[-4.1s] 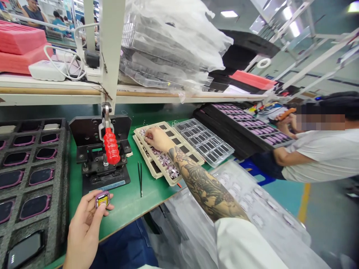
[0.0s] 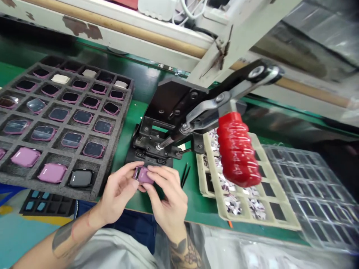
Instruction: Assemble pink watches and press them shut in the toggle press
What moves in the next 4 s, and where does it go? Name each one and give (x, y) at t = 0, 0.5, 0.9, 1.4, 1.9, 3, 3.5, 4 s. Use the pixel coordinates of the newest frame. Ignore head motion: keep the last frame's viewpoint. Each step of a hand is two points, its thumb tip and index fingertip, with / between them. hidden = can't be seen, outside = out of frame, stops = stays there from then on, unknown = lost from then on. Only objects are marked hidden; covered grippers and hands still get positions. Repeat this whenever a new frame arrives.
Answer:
pink watch body: (141, 175) (147, 185) (146, 177) (142, 193) (145, 186) (134, 152) hidden hidden
closed pink watch: hidden hidden hidden (167, 149) (153, 157) (6, 147) outside hidden
pink watch back cover: (145, 175) (147, 184) (146, 176) (142, 192) (145, 185) (134, 152) hidden hidden
red toggle press handle: (237, 149) (237, 149) (237, 149) (237, 149) (237, 149) hidden hidden (224, 146)
left hand: (141, 179)/(145, 164) (141, 188)/(148, 180) (145, 181)/(146, 166) (144, 197)/(143, 182) (143, 188)/(148, 174) (5, 157)/(13, 145) outside (5, 131)/(22, 125)
right hand: (147, 184)/(147, 175) (152, 185)/(148, 182) (208, 176)/(214, 140) (207, 187)/(205, 163) (157, 162)/(150, 150) unknown

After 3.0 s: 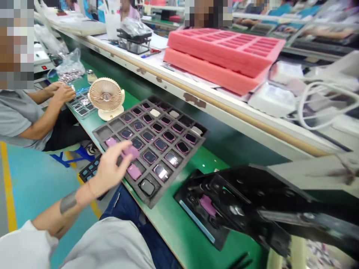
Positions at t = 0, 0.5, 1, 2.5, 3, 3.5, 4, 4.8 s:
pink watch body: (126, 133) (126, 133) (127, 134) (186, 223) (187, 222) (188, 219) (184, 223) (193, 229)
closed pink watch: (131, 152) (103, 133) hidden (118, 138) (118, 138) hidden hidden hidden
black tweezers: (240, 262) (240, 262) (240, 262) (220, 268) (219, 254) outside (226, 263) (224, 259)
left hand: (129, 157)/(133, 152) (107, 136)/(112, 132) (122, 136)/(127, 134) (189, 230)/(191, 216) (188, 231)/(192, 215) (190, 219)/(190, 207) (187, 230)/(189, 222) (193, 234)/(192, 231)

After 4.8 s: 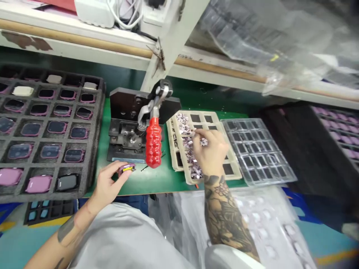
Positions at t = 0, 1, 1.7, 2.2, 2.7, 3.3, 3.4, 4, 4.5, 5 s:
pink watch body: (127, 168) (140, 184) (142, 183) (138, 180) (134, 176) (125, 174) (127, 173) (122, 166) (125, 184) (124, 176)
pink watch back cover: hidden hidden hidden (250, 220) (182, 196) (127, 173) (127, 171) (122, 165) (126, 183) (124, 176)
small purple watch part: (194, 133) (142, 178) hidden hidden hidden hidden hidden hidden hidden hidden
left hand: (127, 172)/(128, 169) (141, 180)/(139, 187) (143, 189)/(139, 180) unknown
right hand: (195, 135)/(191, 132) (136, 190)/(137, 176) (238, 218)/(237, 206) (245, 221)/(243, 214) (177, 193)/(179, 189) (128, 178)/(127, 169) (129, 176)/(131, 164) (145, 167)/(154, 143) (189, 166)/(190, 122) (129, 150)/(122, 142)

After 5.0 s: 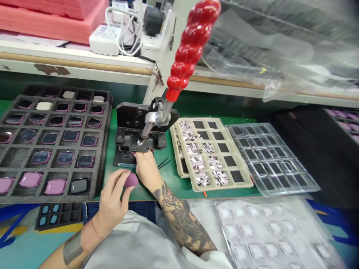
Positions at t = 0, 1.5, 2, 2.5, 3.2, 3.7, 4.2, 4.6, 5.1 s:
pink watch body: (134, 153) outside outside outside outside outside outside outside hidden
pink watch body: (131, 180) (129, 151) hidden hidden hidden hidden hidden hidden hidden
pink watch body: (40, 158) (40, 158) (39, 156) (46, 185) (128, 180) (128, 178) (130, 178) (130, 178) (128, 170)
pink watch back cover: (134, 153) outside outside outside outside outside outside outside hidden
pink watch back cover: (131, 180) (129, 151) hidden hidden hidden hidden hidden hidden hidden
black tweezers: (163, 163) (163, 163) (163, 163) (157, 179) (157, 188) (160, 189) (160, 185) (154, 181) (197, 173)
red toggle press handle: (192, 49) hidden (158, 143) (155, 147) stops
clear adhesive liner ring: hidden hidden hidden hidden hidden hidden hidden (134, 185) (169, 195)
left hand: (128, 185)/(131, 171) outside (36, 162)/(45, 155) (70, 189)/(69, 178) (130, 182)/(129, 169) (129, 180)/(129, 167) (132, 179)/(130, 167) (132, 179)/(131, 167) (129, 169)/(129, 161)

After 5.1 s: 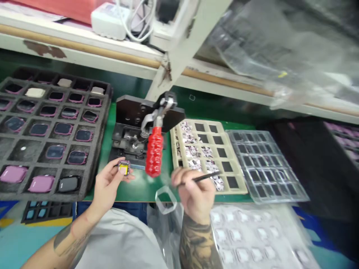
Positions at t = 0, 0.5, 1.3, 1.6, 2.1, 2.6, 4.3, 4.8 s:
pink watch body: (123, 168) (125, 176) (127, 177) (128, 177) (128, 177) (140, 182) hidden (125, 173)
pink watch back cover: hidden hidden hidden hidden hidden hidden (263, 253) (287, 264)
black tweezers: (197, 179) (156, 172) stops
small purple watch part: hidden hidden hidden hidden (212, 156) (147, 178) hidden hidden
left hand: (125, 168)/(125, 159) (127, 177)/(127, 171) (130, 180)/(130, 174) (130, 181)/(129, 174) (131, 183)/(130, 173) (144, 184)/(146, 184) unknown
right hand: (188, 174)/(182, 175) (188, 160)/(182, 153) (214, 159)/(207, 152) (213, 162)/(202, 155) (211, 162)/(204, 156) (152, 176)/(146, 173) (262, 260)/(264, 248) (275, 251)/(274, 239)

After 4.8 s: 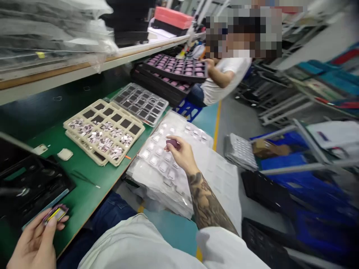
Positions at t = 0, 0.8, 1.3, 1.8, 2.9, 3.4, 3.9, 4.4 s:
pink watch body: hidden hidden hidden hidden hidden hidden (38, 196) (76, 178)
pink watch body: (56, 214) (38, 219) (51, 215) (35, 219) hidden hidden (42, 234) hidden
pink watch back cover: hidden hidden hidden hidden hidden hidden (38, 196) (76, 178)
pink watch back cover: (173, 143) (37, 217) (51, 214) (34, 217) hidden hidden (42, 234) hidden
left hand: (60, 212)/(51, 207) (35, 220)/(36, 208) (56, 214)/(58, 208) (31, 222)/(38, 215) unknown
right hand: (167, 144)/(165, 138) (47, 219)/(33, 210) (45, 206)/(45, 211) (38, 217)/(29, 214) unknown

